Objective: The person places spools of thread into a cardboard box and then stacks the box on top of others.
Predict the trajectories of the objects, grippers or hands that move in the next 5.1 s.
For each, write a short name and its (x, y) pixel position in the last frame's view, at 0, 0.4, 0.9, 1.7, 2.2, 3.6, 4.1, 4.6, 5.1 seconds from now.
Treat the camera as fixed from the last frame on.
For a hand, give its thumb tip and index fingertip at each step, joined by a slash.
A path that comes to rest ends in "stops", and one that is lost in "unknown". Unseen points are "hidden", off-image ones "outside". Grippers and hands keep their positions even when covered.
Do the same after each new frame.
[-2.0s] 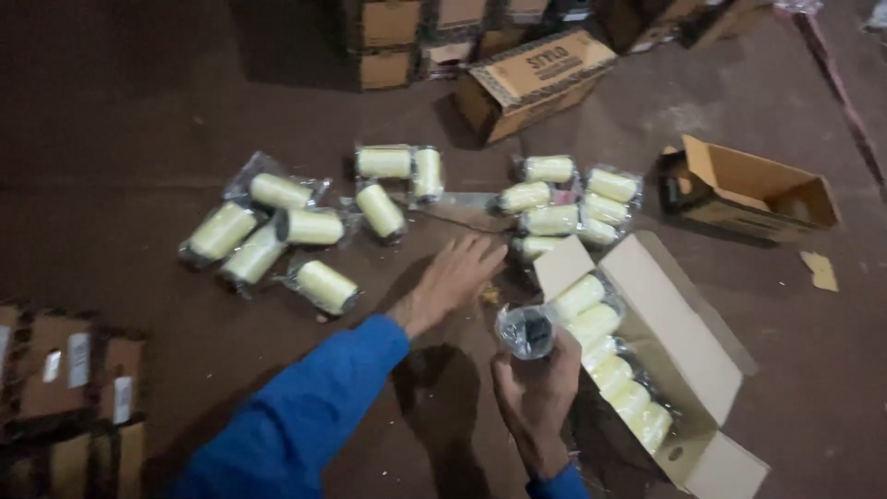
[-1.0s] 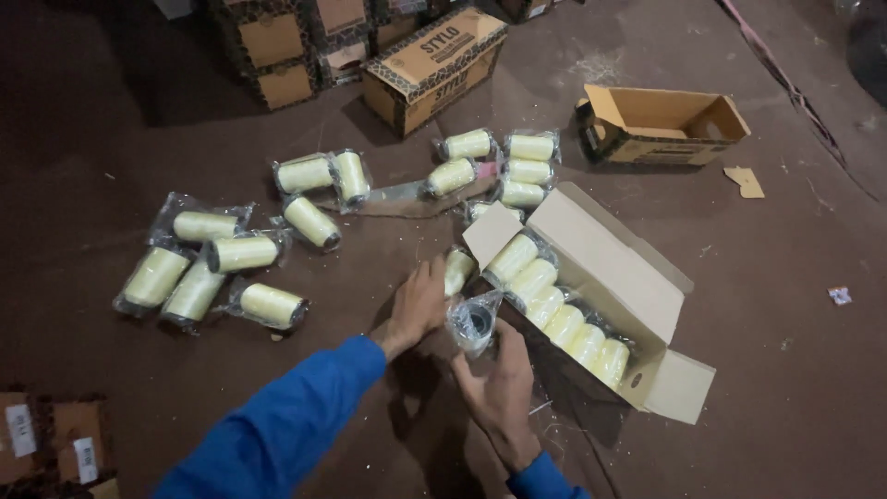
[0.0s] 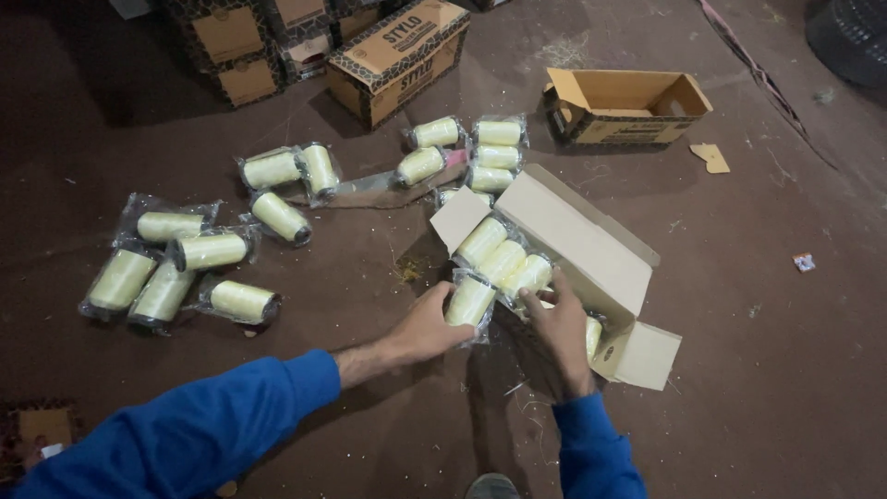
wrapped pale yellow thread spool: (528, 276) (523, 273) (530, 273) (553, 296) (551, 293) (563, 292) stops
wrapped pale yellow thread spool: (470, 304) (471, 303) (495, 295) (530, 278) stops
wrapped pale yellow thread spool: (243, 299) (243, 299) (243, 299) (243, 299) (243, 299) (243, 299) (243, 299) (252, 302) (283, 313)
wrapped pale yellow thread spool: (212, 249) (212, 249) (212, 249) (212, 249) (212, 249) (212, 249) (212, 249) (212, 247) (236, 244)
left hand: (478, 335)/(462, 297) (479, 338)/(465, 296) (497, 326)/(483, 282) (510, 312)/(524, 301) (519, 312)/(527, 300) (438, 330)/(445, 320) (300, 326)/(298, 314) (232, 288)/(231, 260) (240, 245)/(231, 223)
right hand: (517, 288)/(552, 267) (517, 286)/(541, 271) (528, 286)/(548, 278) (552, 312)/(574, 295) (535, 317)/(554, 293) (486, 317)/(492, 308) (325, 335)/(328, 311) (260, 337)/(247, 285) (305, 338)/(291, 290)

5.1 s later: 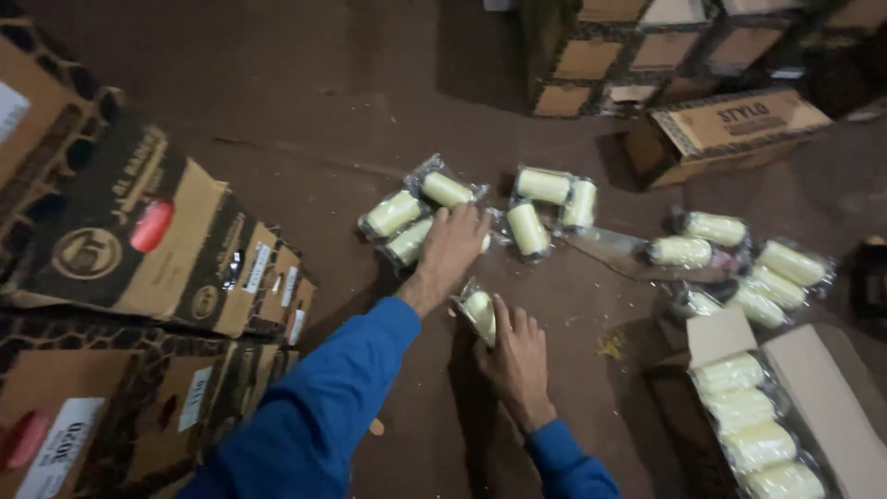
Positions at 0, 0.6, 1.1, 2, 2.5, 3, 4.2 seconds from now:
wrapped pale yellow thread spool: (480, 313) (600, 414) (665, 461) outside outside outside outside
wrapped pale yellow thread spool: (480, 236) (585, 346) (637, 415) (653, 409) (653, 409) (653, 409) outside
left hand: (481, 237)/(486, 217) (584, 369)/(568, 336) (651, 398)/(667, 383) (695, 479)/outside (674, 480)/outside (681, 480)/outside outside
right hand: (481, 344)/(497, 298) (584, 432)/(621, 394) (640, 472)/(687, 449) outside outside outside outside

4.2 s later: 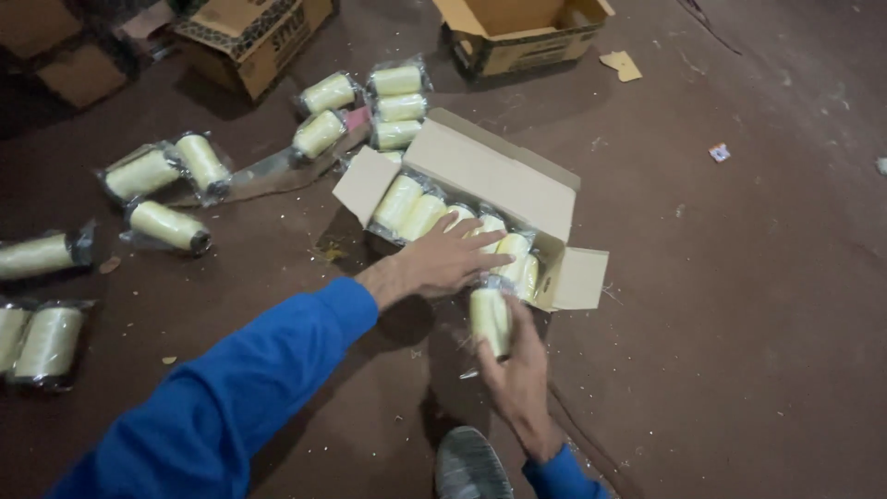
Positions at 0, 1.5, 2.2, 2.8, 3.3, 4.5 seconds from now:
STYLO cardboard box with lid: (471, 225) (471, 225) (481, 226) (482, 224) (482, 242) (472, 235)
wrapped pale yellow thread spool: (489, 320) (535, 268) hidden hidden (535, 280) hidden
left hand: (487, 275)/(513, 259) (457, 272)/(459, 231) (407, 201)/(414, 180) (414, 218)/(405, 144) (408, 226)/(412, 168) (380, 232)/(390, 216)
right hand: (483, 336)/(503, 293) (511, 276)/(547, 259) (540, 258)/(574, 244) (529, 263)/(564, 235) (604, 278)/(591, 247) (480, 292)/(490, 270)

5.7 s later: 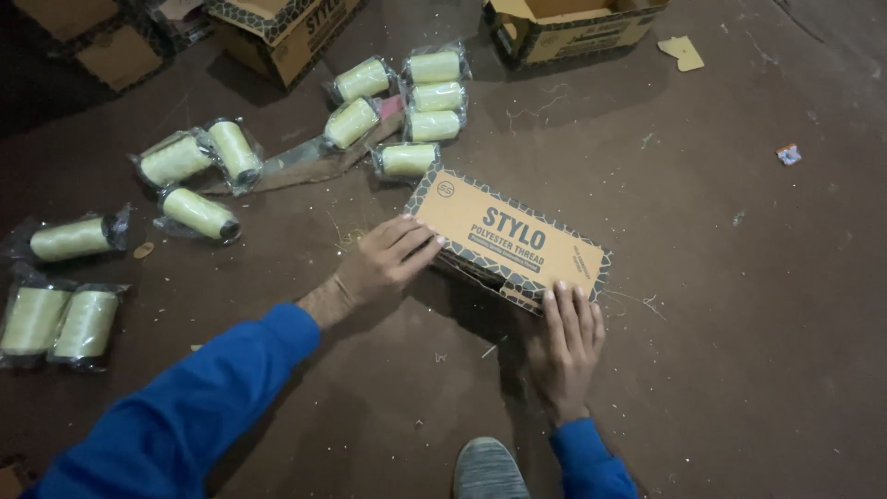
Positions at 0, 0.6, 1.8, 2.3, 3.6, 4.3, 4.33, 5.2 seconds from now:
STYLO cardboard box with lid: (506, 244) (501, 240) (506, 239) (511, 241) (490, 260) (359, 288) (347, 288) outside
left hand: (430, 246)/(439, 241) (510, 296)/(517, 261) (463, 268)/(465, 247) (465, 284)/(514, 212) (441, 306)/(491, 239) outside/(238, 394) outside/(220, 410) unknown
right hand: (525, 317)/(550, 292) (547, 305)/(558, 286) (524, 306)/(556, 299) (510, 308)/(521, 214) (515, 324)/(495, 243) (434, 415)/(280, 354) (428, 421)/(265, 367) unknown

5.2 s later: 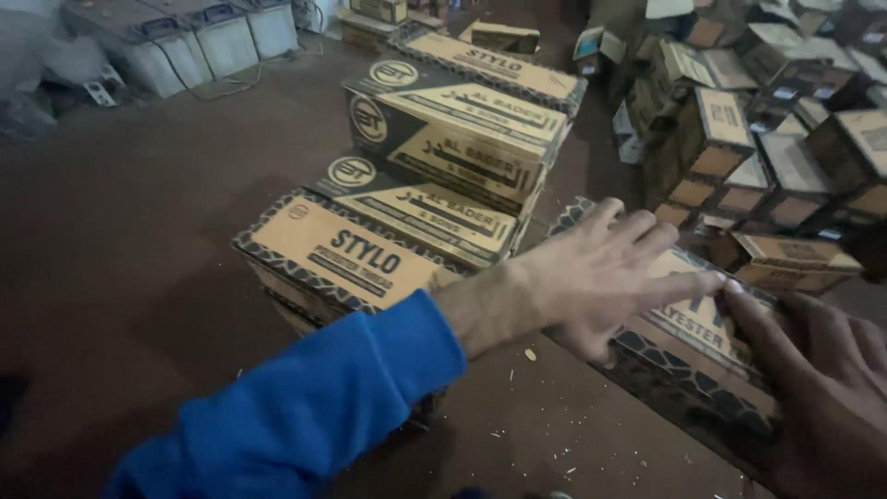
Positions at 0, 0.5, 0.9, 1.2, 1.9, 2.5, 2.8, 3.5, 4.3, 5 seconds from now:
STYLO cardboard box with lid: (686, 333) (493, 221) (457, 192) (449, 185) (433, 169) (433, 169) (433, 169) hidden hidden hidden
left hand: (606, 359)/(721, 277) (394, 229)/(474, 147) (371, 186)/(429, 126) (415, 190)/(434, 121) (484, 221)/(493, 166) (674, 374)/(701, 342) (697, 401)/(731, 376) (831, 424)/(872, 408) outside outside/(856, 404)
right hand: (702, 419)/(733, 286) (464, 272)/(470, 148) (430, 216)/(443, 131) (424, 230)/(443, 137) (496, 258)/(513, 188) (695, 415)/(735, 374) (746, 452)/(781, 424) (868, 475)/outside outside (873, 468)/(875, 466)

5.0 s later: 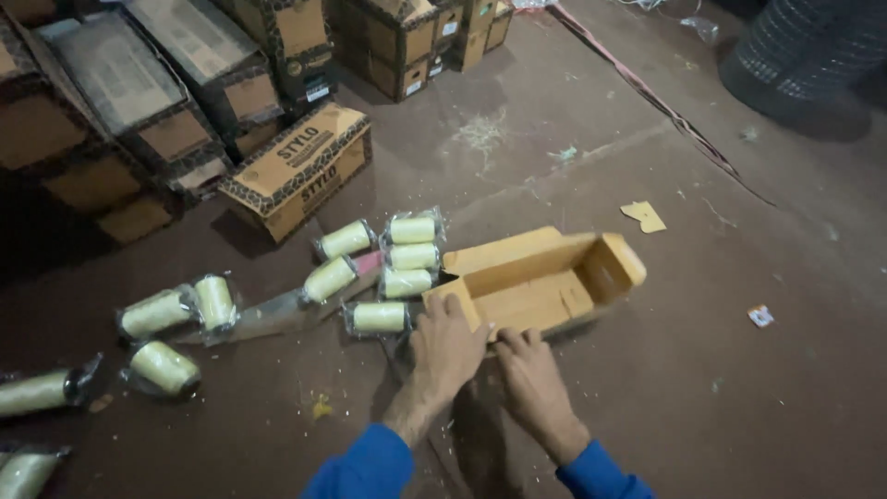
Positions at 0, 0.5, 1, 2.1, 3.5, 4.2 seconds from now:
open brown cardboard box: (538, 288) (497, 386) (449, 447) (502, 391) (506, 394) (523, 399)
wrapped pale yellow thread spool: (378, 317) (378, 317) (378, 317) (378, 317) (363, 356) (449, 344)
left hand: (489, 320)/(449, 297) (390, 405)/(393, 341) (331, 462)/(357, 386) (412, 368)/(436, 319) (366, 381)/(368, 338) (416, 347)/(428, 331)
right hand: (496, 367)/(496, 364) (552, 400)/(575, 365) (552, 451)/(537, 421) (588, 422)/(587, 400) (420, 397)/(436, 374) (458, 333)/(472, 343)

